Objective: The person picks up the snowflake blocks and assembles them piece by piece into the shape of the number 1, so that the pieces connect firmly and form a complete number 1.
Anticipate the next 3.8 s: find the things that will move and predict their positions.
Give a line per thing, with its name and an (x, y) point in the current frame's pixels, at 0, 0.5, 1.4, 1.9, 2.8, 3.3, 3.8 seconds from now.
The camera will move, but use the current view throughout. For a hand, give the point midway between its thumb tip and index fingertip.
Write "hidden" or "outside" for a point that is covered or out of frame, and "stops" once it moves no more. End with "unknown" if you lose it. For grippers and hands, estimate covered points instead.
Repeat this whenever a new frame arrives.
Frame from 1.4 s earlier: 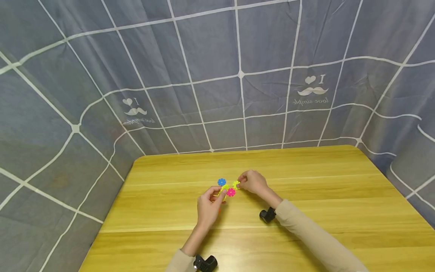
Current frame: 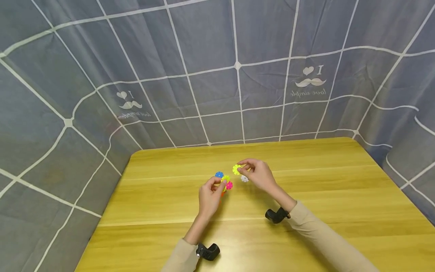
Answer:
chain of orange and yellow snowflake blocks: (224, 184) (225, 184) (225, 187) (226, 188) (227, 189) (230, 193) (230, 195)
left hand: (224, 182) (227, 183) (229, 184) (231, 185) stops

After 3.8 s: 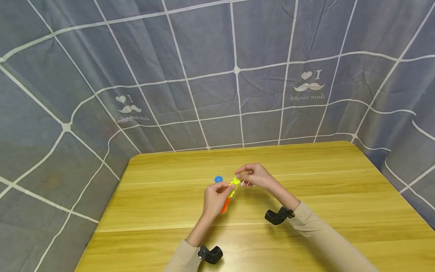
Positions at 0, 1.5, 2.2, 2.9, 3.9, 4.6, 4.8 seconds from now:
chain of orange and yellow snowflake blocks: (229, 199) (229, 196) (226, 196) (218, 189) (215, 189) stops
yellow snowflake block: (236, 181) (235, 184) (231, 184) (224, 184) (221, 183) stops
left hand: (233, 187) (232, 188) (230, 188) (222, 186) stops
right hand: (234, 176) (235, 183) (237, 180) (250, 178) (253, 182) stops

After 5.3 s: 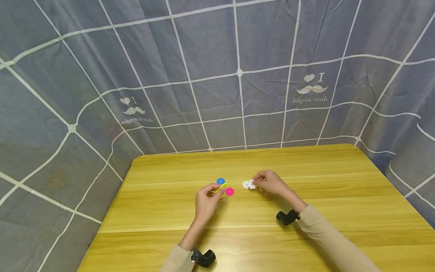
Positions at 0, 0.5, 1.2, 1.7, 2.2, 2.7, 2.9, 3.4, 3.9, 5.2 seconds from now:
chain of orange and yellow snowflake blocks: (217, 191) (218, 192) (220, 193) (221, 195) (221, 196) (222, 197) (224, 198) (225, 196) (226, 197) (223, 202)
yellow snowflake block: (223, 186) (224, 186) (227, 188) (228, 190) (229, 191) (230, 191) (232, 193) (232, 189) (234, 191) (232, 195)
white snowflake block: (251, 184) (244, 184) (236, 182) (235, 183) (234, 185) (235, 185) (237, 186) (237, 184) (238, 185) (237, 190)
left hand: (223, 188) (224, 189) (226, 191) (228, 192) (229, 193) (230, 193) (231, 194) (232, 192) (233, 193) (230, 196)
right hand: (251, 182) (244, 183) (235, 180) (235, 182) (233, 182) (234, 183) (236, 184) (237, 183) (238, 184) (237, 189)

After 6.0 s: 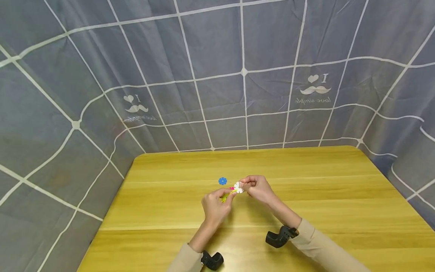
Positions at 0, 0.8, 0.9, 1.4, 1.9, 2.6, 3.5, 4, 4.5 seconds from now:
chain of orange and yellow snowflake blocks: (224, 199) (226, 196) (226, 194) (225, 187) (227, 188) (219, 188) (209, 190) stops
yellow snowflake block: (233, 192) (235, 190) (235, 188) (233, 182) (234, 187) (223, 185) (213, 187) (213, 184) (214, 183)
white snowflake block: (238, 187) (239, 185) (240, 184) (239, 178) (237, 182) (230, 182) (218, 182) stops
left hand: (232, 193) (234, 190) (234, 189) (233, 181) (234, 182) (228, 184) (218, 185) (218, 181) (219, 180)
right hand: (238, 186) (239, 184) (240, 182) (238, 175) (237, 177) (241, 177) (234, 189) (229, 192) (230, 194)

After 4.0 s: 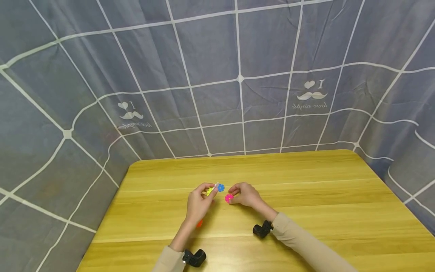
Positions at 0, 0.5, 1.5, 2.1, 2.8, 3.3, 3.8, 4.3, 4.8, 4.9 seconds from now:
chain of orange and yellow snowflake blocks: (207, 195) (207, 195) (208, 198) (209, 200) (212, 202) (213, 201) (214, 203) (217, 204) (219, 209) (219, 211)
yellow snowflake block: (211, 191) (212, 191) (211, 196) (212, 198) (214, 200) (216, 199) (218, 201) (220, 203) (221, 208) (221, 210)
white snowflake block: (215, 187) (216, 187) (217, 191) (218, 194) (221, 195) (222, 195) (225, 197) (227, 198) (229, 203) (230, 204)
left hand: (215, 188) (216, 187) (217, 193) (217, 195) (220, 198) (222, 198) (224, 199) (226, 201) (227, 207) (227, 208)
right hand: (226, 199) (228, 201) (233, 197) (233, 190) (229, 188) (229, 187) (230, 188) (232, 191) (233, 198) (234, 199)

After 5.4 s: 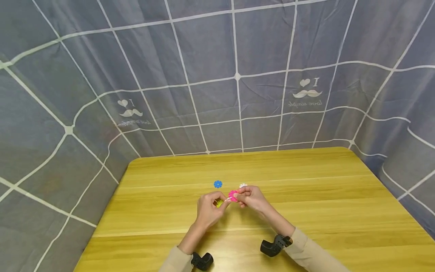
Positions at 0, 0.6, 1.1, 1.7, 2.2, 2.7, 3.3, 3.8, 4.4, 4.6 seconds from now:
chain of orange and yellow snowflake blocks: (218, 204) (219, 199) (219, 199) (218, 200) (217, 198) (214, 196) (209, 222) (210, 221) hidden hidden
white snowflake block: (229, 199) (228, 195) (228, 195) (226, 195) (225, 193) (221, 192) (221, 191) stops
pink snowflake block: (234, 196) (234, 191) (233, 191) (232, 192) (231, 189) (227, 187) stops
left hand: (227, 203) (228, 197) (229, 196) (228, 196) (228, 193) (225, 191) (226, 190) stops
right hand: (233, 197) (234, 190) (235, 189) (235, 192) (234, 188) (242, 185) (243, 187) stops

